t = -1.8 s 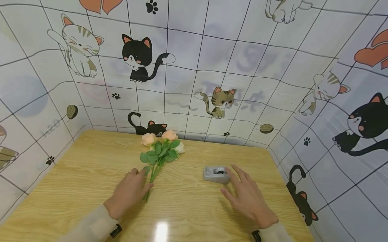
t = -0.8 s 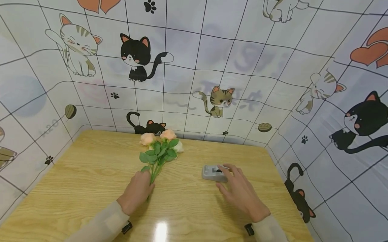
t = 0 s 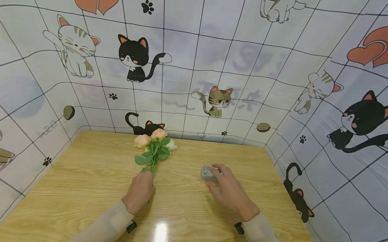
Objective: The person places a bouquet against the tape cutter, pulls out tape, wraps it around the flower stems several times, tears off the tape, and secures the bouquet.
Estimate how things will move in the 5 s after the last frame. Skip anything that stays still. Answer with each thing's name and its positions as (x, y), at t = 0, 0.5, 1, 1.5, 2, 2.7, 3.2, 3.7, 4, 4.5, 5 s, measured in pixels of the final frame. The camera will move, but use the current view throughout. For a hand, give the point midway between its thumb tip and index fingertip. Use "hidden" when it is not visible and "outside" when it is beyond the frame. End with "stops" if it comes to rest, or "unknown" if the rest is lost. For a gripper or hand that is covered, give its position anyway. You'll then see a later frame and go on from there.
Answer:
bouquet of peach and white roses: (155, 152) (158, 150) (153, 152) (157, 150) (167, 150) (181, 149) (185, 149) stops
left hand: (151, 186) (153, 187) (159, 184) (157, 186) (165, 186) (177, 182) (182, 182) (182, 182) (183, 181) (184, 179) (188, 171)
right hand: (209, 176) (203, 176) (200, 177) (199, 177) (204, 175) (215, 172) stops

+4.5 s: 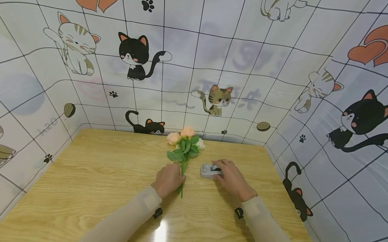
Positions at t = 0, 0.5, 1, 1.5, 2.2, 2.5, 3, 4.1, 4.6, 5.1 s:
left hand: (183, 177) (188, 169) (197, 169) (203, 167) (211, 167) stops

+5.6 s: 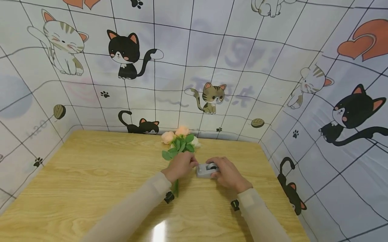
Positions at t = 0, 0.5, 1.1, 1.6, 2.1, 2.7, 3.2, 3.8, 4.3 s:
left hand: (200, 165) (196, 166) (186, 165) (182, 166) (179, 168) (179, 170) (179, 171) (178, 171) (180, 176)

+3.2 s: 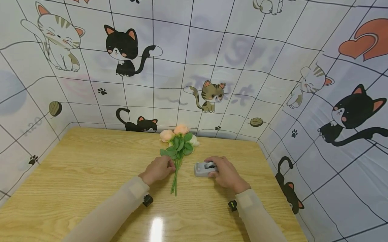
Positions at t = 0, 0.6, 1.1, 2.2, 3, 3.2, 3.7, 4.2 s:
right hand: (209, 168) (209, 167) (209, 167) (210, 167) (210, 167) (210, 168) (209, 165) (193, 174)

